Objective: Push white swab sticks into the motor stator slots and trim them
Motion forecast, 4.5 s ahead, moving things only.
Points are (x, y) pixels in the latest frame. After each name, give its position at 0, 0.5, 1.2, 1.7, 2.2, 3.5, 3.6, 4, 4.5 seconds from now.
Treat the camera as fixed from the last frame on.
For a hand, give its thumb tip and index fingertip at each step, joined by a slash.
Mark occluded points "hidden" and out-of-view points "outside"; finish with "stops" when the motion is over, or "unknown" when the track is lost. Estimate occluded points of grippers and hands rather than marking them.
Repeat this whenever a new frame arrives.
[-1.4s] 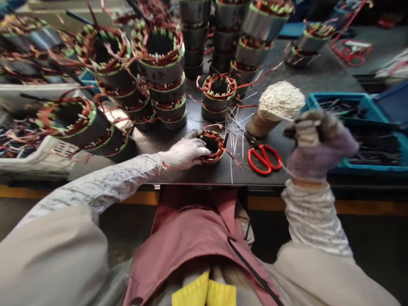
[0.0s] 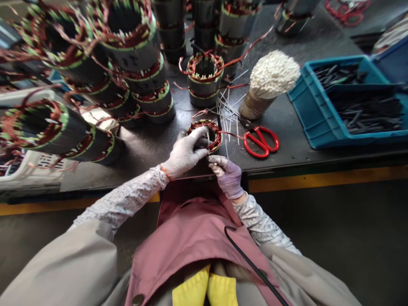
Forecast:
white swab stick: (208, 148) (213, 151) (213, 153) (216, 149) (219, 157) (248, 130) stops
white swab stick: hidden hidden hidden hidden hidden (268, 77) (251, 106) (166, 258) (225, 161)
left hand: (206, 151)/(207, 132) (210, 148)/(213, 149) (210, 147)/(213, 147) (208, 149)/(213, 147) (210, 156)/(214, 143) (204, 155)/(211, 148) (205, 155)/(212, 148) (210, 155)/(217, 149) (205, 151)/(213, 148)
right hand: (214, 167)/(212, 166) (211, 154)/(213, 157) (210, 153)/(213, 158) (209, 150)/(212, 151) (224, 143)/(229, 158) (273, 52)/(261, 64) unknown

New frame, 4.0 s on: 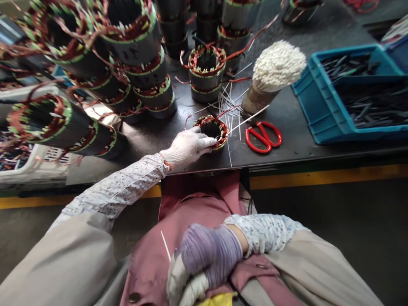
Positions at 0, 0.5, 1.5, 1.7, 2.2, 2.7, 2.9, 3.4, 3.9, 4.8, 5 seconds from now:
white swab stick: (166, 247) (224, 155) (216, 158) (215, 141) (217, 152) (216, 153) (217, 147) (220, 150) (249, 118) stops
white swab stick: hidden hidden hidden hidden hidden hidden hidden hidden hidden (247, 136) (224, 157)
left hand: (211, 149)/(217, 144) (206, 145)/(213, 142) (208, 146)/(215, 133) (207, 144)/(211, 123) (210, 145)/(215, 144) (211, 144)/(215, 144) (209, 144)/(215, 145) (210, 145)/(216, 144) (194, 136)/(209, 139) (198, 150)/(207, 142) (208, 149)/(213, 140)
right hand: outside (258, 156)/(264, 147) (222, 176)/(217, 172) (213, 158)/(211, 155) (215, 155)/(215, 158) (217, 157)/(217, 158) (212, 146)/(214, 148) (218, 161)/(219, 167) (269, 83)/(270, 78) (258, 143)/(238, 153) (231, 188)/(228, 186)

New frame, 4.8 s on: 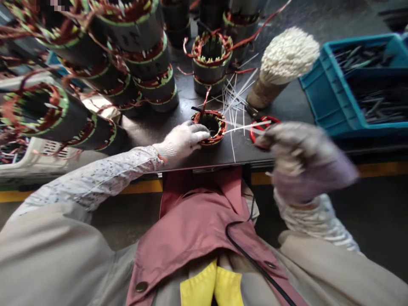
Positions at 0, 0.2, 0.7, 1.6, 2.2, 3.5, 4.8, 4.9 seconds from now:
white swab stick: (256, 131) (229, 152) (222, 158) (225, 158) (223, 154) (216, 163) (221, 172) (225, 171)
left hand: (201, 145)/(211, 137) (211, 144)/(217, 135) (212, 144)/(216, 136) (213, 143)/(219, 133) (214, 144)/(223, 140) (214, 144)/(217, 145) stops
right hand: (269, 138)/(244, 148) (236, 185)/(233, 182) (231, 185)/(226, 181) (241, 180)/(237, 175) (234, 172)/(229, 169) (210, 155)/(209, 163) (212, 158)/(214, 155) (216, 152)/(214, 155)

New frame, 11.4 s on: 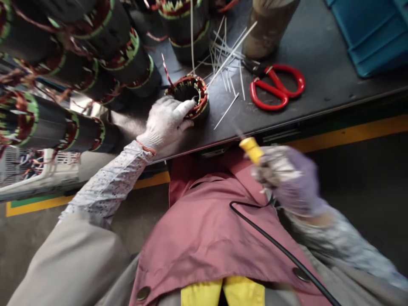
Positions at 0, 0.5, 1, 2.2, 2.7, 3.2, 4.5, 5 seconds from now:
copper-wound motor stator: (189, 98) (187, 96) (186, 100) (185, 97) (184, 96) (182, 97) (181, 95) (176, 93)
white swab stick: hidden (233, 170) (266, 187) (223, 148) (216, 143) (216, 146) (206, 130) (199, 127)
yellow-handled screwdriver: hidden (218, 145) (240, 140) (209, 89) stops
left hand: (191, 123)/(193, 104) (193, 122)/(196, 105) (192, 121)/(197, 105) (191, 119)/(197, 105) (188, 119)/(197, 104) (185, 113)/(193, 108) (185, 111)/(186, 94) (183, 107)/(186, 102)

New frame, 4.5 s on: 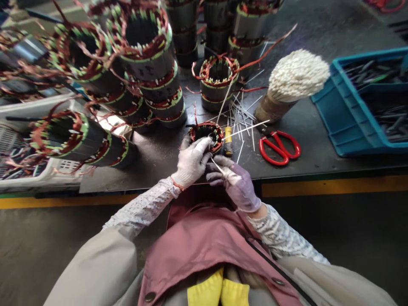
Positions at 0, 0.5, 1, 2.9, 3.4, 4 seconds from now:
copper-wound motor stator: (207, 139) (206, 138) (205, 139) (206, 138) (204, 139) (203, 147)
white swab stick: (218, 167) (213, 162) (217, 158) (212, 157) (222, 173) (222, 173)
red-handled scissors: (277, 145) (277, 145) (277, 145) (277, 145) (277, 145) (252, 183)
left hand: (208, 151)/(212, 139) (209, 150)/(212, 146) (209, 150)/(212, 150) (205, 152)/(213, 145) (205, 162)/(206, 136) (205, 166)/(206, 154)
right hand: (216, 165)/(211, 160) (213, 164)/(211, 164) (211, 157)/(209, 157) (208, 167)/(208, 170) unknown

